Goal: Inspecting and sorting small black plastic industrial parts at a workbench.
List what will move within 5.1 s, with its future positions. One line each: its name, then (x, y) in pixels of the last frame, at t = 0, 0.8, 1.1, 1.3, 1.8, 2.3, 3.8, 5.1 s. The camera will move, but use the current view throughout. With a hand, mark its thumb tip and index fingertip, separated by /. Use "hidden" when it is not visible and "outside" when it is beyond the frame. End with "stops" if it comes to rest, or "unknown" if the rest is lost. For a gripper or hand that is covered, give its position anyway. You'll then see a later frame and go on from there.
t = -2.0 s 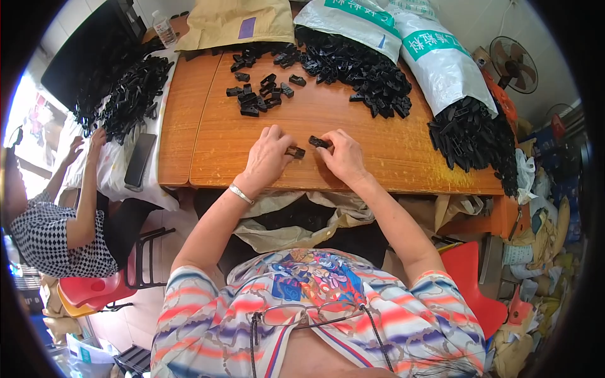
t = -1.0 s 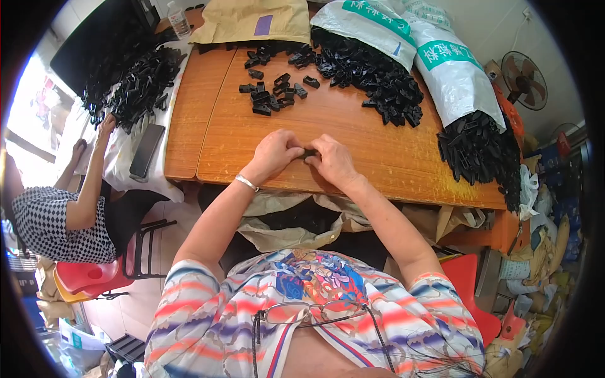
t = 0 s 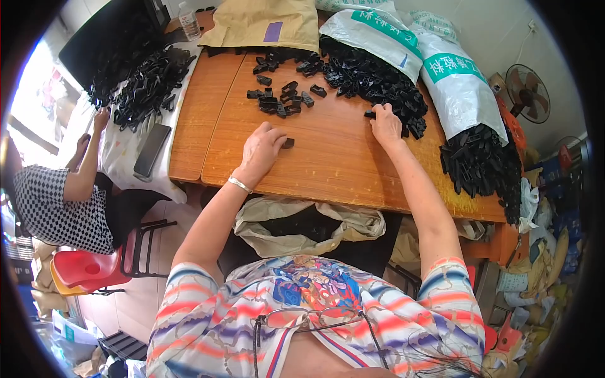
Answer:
black plastic housing: (286, 143) (285, 143) (283, 145) (283, 144) (286, 144) (295, 174) hidden hidden
black plastic insert: (371, 114) (332, 141) (298, 141) (291, 141) (292, 144) (300, 173) hidden hidden
black plastic housing: hidden hidden hidden hidden hidden hidden (300, 151) (299, 183)
black plastic insert: hidden hidden hidden hidden hidden hidden (351, 152) (306, 183)
left hand: (284, 139)/(283, 134) (278, 150)/(275, 137) (278, 151)/(275, 140) (280, 151)/(277, 141) (282, 149)/(277, 142) (282, 141)/(276, 135) (291, 158)/(290, 146) (293, 149)/(289, 146)
right hand: (373, 120)/(376, 111) (334, 144)/(337, 137) (301, 148)/(303, 139) (291, 146)/(292, 138) (294, 149)/(293, 140) (302, 180)/(303, 170) (351, 157)/(351, 147) (306, 191)/(308, 181)

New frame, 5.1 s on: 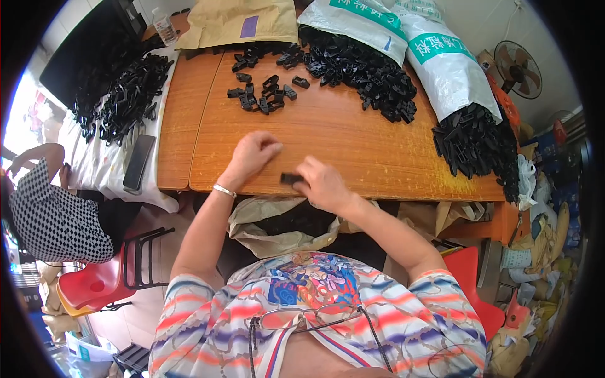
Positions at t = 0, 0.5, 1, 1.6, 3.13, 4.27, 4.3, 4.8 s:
black plastic housing: hidden (248, 107) (262, 129) (282, 143) (278, 145) (283, 144) (283, 145) hidden
black plastic insert: hidden hidden (366, 105) (342, 136) (287, 143) (289, 142) (288, 142) hidden
left hand: (279, 145)/(275, 142) (244, 114)/(244, 104) (266, 136)/(259, 130) (276, 154)/(273, 141) (277, 151)/(275, 142) (278, 142)/(272, 140) (279, 142)/(273, 140) (256, 111)/(260, 98)
right hand: (298, 187)/(298, 176) (326, 194)/(328, 189) (370, 107)/(366, 100) (342, 131)/(345, 128) (290, 147)/(288, 142) (286, 149)/(288, 139) (286, 150)/(289, 140) (308, 230)/(303, 216)

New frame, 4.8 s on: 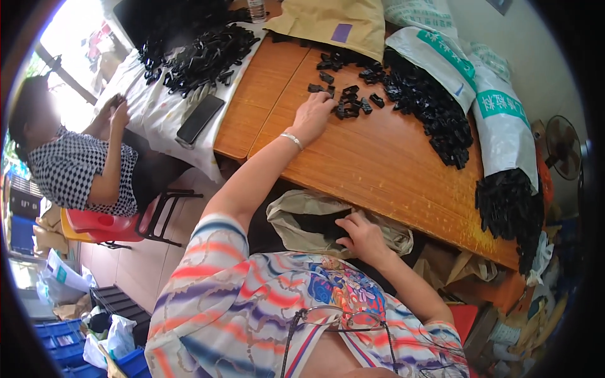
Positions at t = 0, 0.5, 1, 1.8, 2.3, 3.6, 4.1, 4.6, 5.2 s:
black plastic housing: (333, 107) (355, 142) (348, 147) (346, 149) (345, 148) (359, 155) (355, 153) (347, 151) (346, 156)
black plastic insert: hidden hidden (392, 149) (370, 160) (371, 159) (376, 153) (373, 154) (357, 151) (352, 156)
left hand: (328, 112)/(335, 102) (353, 148)/(353, 136) (349, 155)/(349, 141) (341, 154)/(345, 139) (342, 153)/(345, 135) (351, 152)/(355, 142) (347, 155)/(347, 146) (343, 156)/(342, 145) (342, 152)/(335, 149)
right hand: (341, 238)/(342, 223) (446, 163)/(450, 148) (394, 157)/(395, 141) (382, 162)/(380, 151) (370, 165)/(375, 156) (372, 157)/(377, 150) (370, 158)/(374, 150) (357, 155)/(358, 145) (358, 170)/(358, 157)

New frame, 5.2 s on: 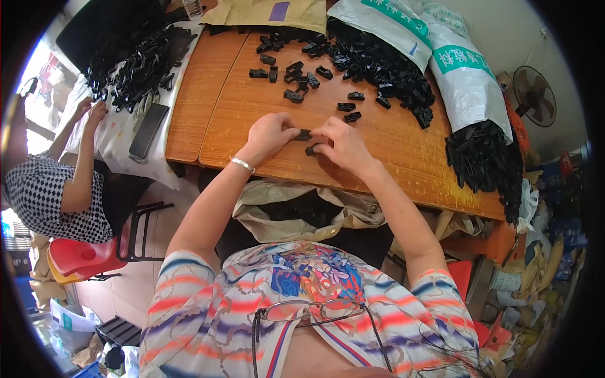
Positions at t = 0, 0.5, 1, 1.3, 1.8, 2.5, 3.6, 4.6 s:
black plastic insert: (313, 149) (325, 153) (331, 154) (325, 134) (305, 117) (310, 124) (314, 183) hidden
black plastic housing: (294, 95) (296, 97) (294, 112) (300, 127) (295, 123) (301, 130) (305, 184) hidden
black plastic insert: (353, 117) (353, 117) (353, 117) (353, 117) (353, 117) (353, 117) (353, 117) (347, 130)
black plastic housing: hidden hidden (301, 92) (301, 92) (301, 92) (301, 92) (301, 92) (309, 126)
left hand: (297, 132)/(290, 130) (290, 113)/(291, 101) (292, 119)/(289, 111) (294, 136)/(293, 126) (293, 130)/(290, 117) (296, 135)/(294, 123) (298, 118)/(292, 113) (300, 124)/(307, 116)
right hand: (317, 148)/(315, 134) (323, 159)/(323, 149) (330, 158)/(329, 148) (326, 143)/(326, 131) (308, 125)/(307, 115) (309, 132)/(310, 122) (310, 192)/(312, 180) (345, 136)/(350, 128)

